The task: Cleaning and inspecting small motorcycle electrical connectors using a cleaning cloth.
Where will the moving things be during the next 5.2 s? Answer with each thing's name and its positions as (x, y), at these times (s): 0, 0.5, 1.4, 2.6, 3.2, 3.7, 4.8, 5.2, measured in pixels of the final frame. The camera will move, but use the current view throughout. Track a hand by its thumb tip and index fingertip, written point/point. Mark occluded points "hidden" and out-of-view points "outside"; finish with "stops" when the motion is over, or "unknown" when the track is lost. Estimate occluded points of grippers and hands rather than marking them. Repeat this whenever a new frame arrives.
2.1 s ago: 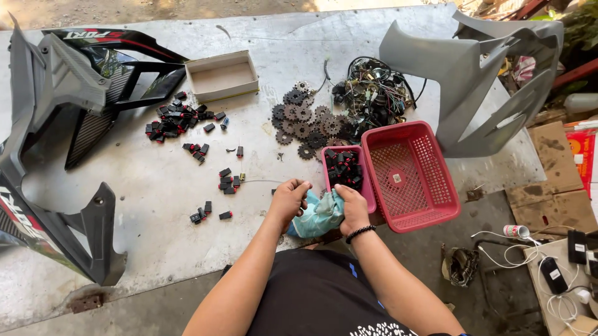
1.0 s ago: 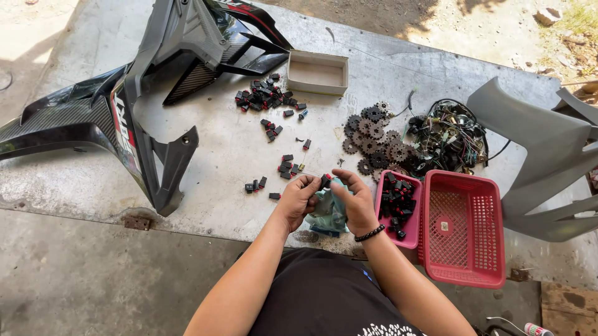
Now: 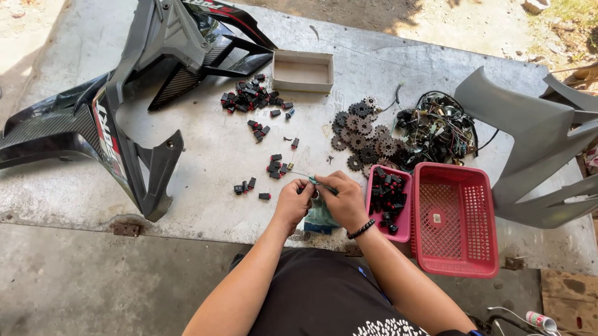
teal cleaning cloth: (319, 213) (319, 212) (321, 204) (344, 209) (319, 214) (315, 210) (325, 207) (328, 206)
small black and red connector: hidden hidden hidden hidden (306, 191) (306, 182) (318, 178) (324, 180)
left hand: (311, 182)/(315, 186) (312, 182)/(314, 186) (320, 182)/(322, 180) (339, 190)/(344, 176) (320, 197)/(315, 183) (314, 186)/(308, 180) (319, 173)/(319, 187) (324, 178)/(322, 191)
right hand: (317, 187)/(315, 178) (316, 182)/(313, 178) (327, 177)/(326, 176) (363, 191)/(364, 192) (313, 190)/(315, 183) (318, 178)/(315, 178) (322, 178)/(317, 173) (327, 180)/(324, 177)

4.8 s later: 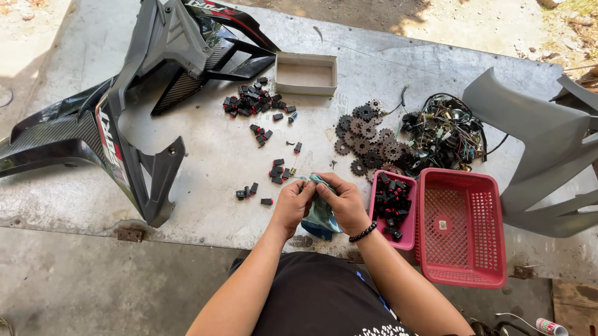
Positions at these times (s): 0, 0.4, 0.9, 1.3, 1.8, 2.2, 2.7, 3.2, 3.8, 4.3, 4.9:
teal cleaning cloth: (320, 215) (323, 213) (335, 213) (312, 204) (306, 208) (334, 214) (353, 217) (319, 214) (291, 216) (317, 222) (340, 220)
small black and red connector: (313, 185) (320, 187) (342, 195) (314, 182) (326, 187) (336, 191) (384, 193) hidden hidden hidden hidden
small black and red connector: hidden hidden hidden hidden hidden hidden hidden (317, 184) (283, 199) (316, 199) (341, 201)
left hand: (314, 180)/(314, 194) (320, 185)/(317, 198) (342, 196)/(335, 204) (319, 184)/(313, 194) (305, 179)/(304, 187) (334, 189)/(332, 197) (348, 186)/(353, 189) (314, 190)/(315, 184) (286, 198)/(287, 196) (316, 199)/(316, 199) (342, 201)/(340, 200)
right hand: (317, 185)/(312, 180) (322, 186)/(320, 183) (351, 187)/(354, 191) (321, 182)/(315, 177) (307, 182)/(305, 175) (346, 183)/(347, 190) (378, 194)/(380, 196) (338, 187)/(338, 187) (293, 188)/(290, 187) (323, 190)/(321, 187) (343, 191)/(339, 190)

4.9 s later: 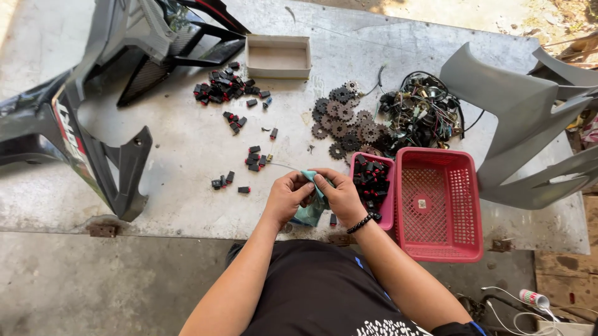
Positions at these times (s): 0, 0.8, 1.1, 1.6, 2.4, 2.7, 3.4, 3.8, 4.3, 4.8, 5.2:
teal cleaning cloth: (311, 203) (320, 193) (319, 200) (279, 193) (287, 176) (284, 172) (269, 169) (277, 186) (284, 193) (281, 191) (278, 193)
bunch of black and red connectors: (255, 159) (255, 159) (255, 159) (255, 159) (254, 152) (255, 152) (245, 146) (261, 185) (262, 184) (264, 193) (265, 196)
small black and red connector: (312, 184) (342, 170) hidden hidden hidden hidden hidden hidden hidden hidden hidden
left hand: (313, 184)/(312, 183) (315, 170)/(313, 176) (316, 177)/(315, 180) (267, 174)/(269, 173) (260, 160)/(265, 151) (258, 156)/(260, 150) (246, 137)/(246, 138) (268, 163)/(271, 169) (258, 161)/(269, 159) (272, 168)/(274, 172) (276, 172)/(275, 180)
right hand: (313, 173)/(309, 172) (351, 172)/(347, 170) (346, 180)/(342, 184) (279, 172)/(285, 165) (269, 160)/(264, 150) (264, 156)/(262, 148) (264, 148)/(261, 138) (269, 171)/(267, 161) (275, 167)/(277, 162) (282, 157)/(292, 162) (273, 167)/(268, 170)

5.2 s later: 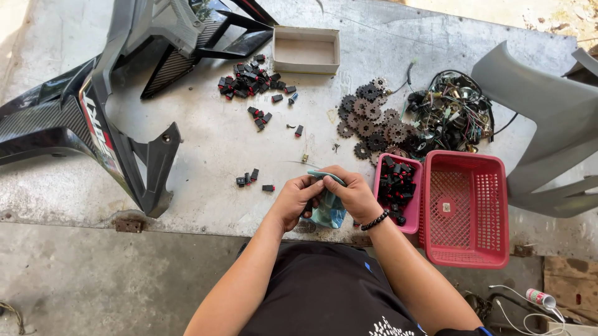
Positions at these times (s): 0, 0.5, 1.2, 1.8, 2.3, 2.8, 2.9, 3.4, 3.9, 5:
right hand: (322, 177)/(317, 180) (325, 176)/(325, 182) (327, 175)/(329, 178) (328, 176)/(331, 178) (325, 178)/(330, 179) (324, 178)/(326, 181) (323, 180)/(327, 184) (321, 179)/(328, 183) (319, 178)/(319, 183) (323, 176)/(327, 172)

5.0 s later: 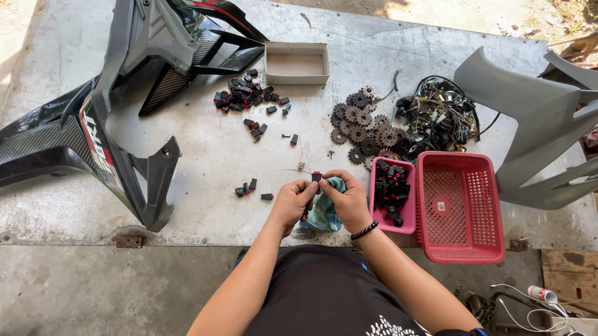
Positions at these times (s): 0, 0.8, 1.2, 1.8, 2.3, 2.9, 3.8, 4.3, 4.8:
teal cleaning cloth: (324, 208) (328, 209) (364, 217) (341, 219) (319, 225) (327, 210) (328, 212) (329, 215) (329, 217)
small black and red connector: (317, 177) (329, 181) hidden hidden hidden hidden hidden hidden hidden
small black and red connector: hidden hidden hidden (334, 198) (307, 201) (316, 184) (323, 181) (322, 186) (324, 187)
left hand: (315, 182)/(318, 193) (331, 188)/(327, 198) (377, 194)/(371, 203) (329, 171)/(336, 183) (292, 176)/(303, 189) (312, 184)/(316, 196) (319, 182)/(323, 196) (322, 187)/(323, 201) (323, 188)/(324, 203)
right hand: (320, 182)/(323, 178) (343, 176)/(344, 185) (393, 193)/(392, 198) (336, 198)/(339, 190) (302, 214)/(304, 191) (335, 184)/(336, 178) (327, 185)/(327, 176) (327, 191)/(329, 184) (326, 189)/(321, 185)

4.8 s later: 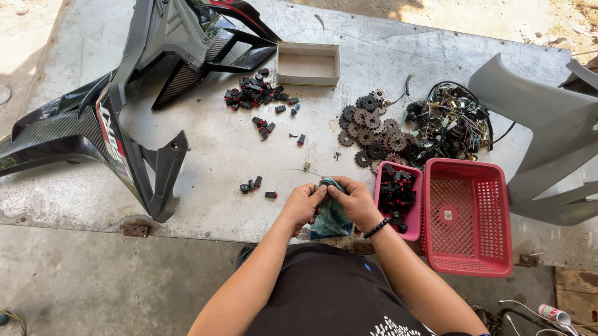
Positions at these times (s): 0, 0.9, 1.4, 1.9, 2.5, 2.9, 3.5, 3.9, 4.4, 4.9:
teal cleaning cloth: (330, 214) (338, 211) (371, 211) (349, 214) (320, 216) (327, 208) (329, 214) (331, 215) (332, 214) (340, 216)
small black and red connector: (326, 184) (336, 184) (399, 184) hidden hidden hidden hidden hidden hidden hidden
small black and red connector: hidden hidden hidden hidden (311, 189) (309, 188) (320, 190) (322, 193) (323, 191) (349, 188)
left hand: (326, 185)/(325, 200) (333, 184)/(333, 197) (368, 188)/(367, 196) (342, 198)/(345, 178) (309, 193)/(309, 189) (316, 184)/(316, 187) (320, 194)/(322, 206) (322, 196)/(322, 206) (322, 197)/(321, 208) (348, 184)/(342, 199)
right hand: (328, 185)/(323, 181) (353, 179)/(352, 192) (406, 192)/(398, 191) (370, 186)/(366, 186) (319, 182)/(315, 186) (339, 177)/(336, 173) (323, 196)/(323, 187) (324, 198)/(320, 192) (324, 199)/(325, 197) (354, 186)/(349, 188)

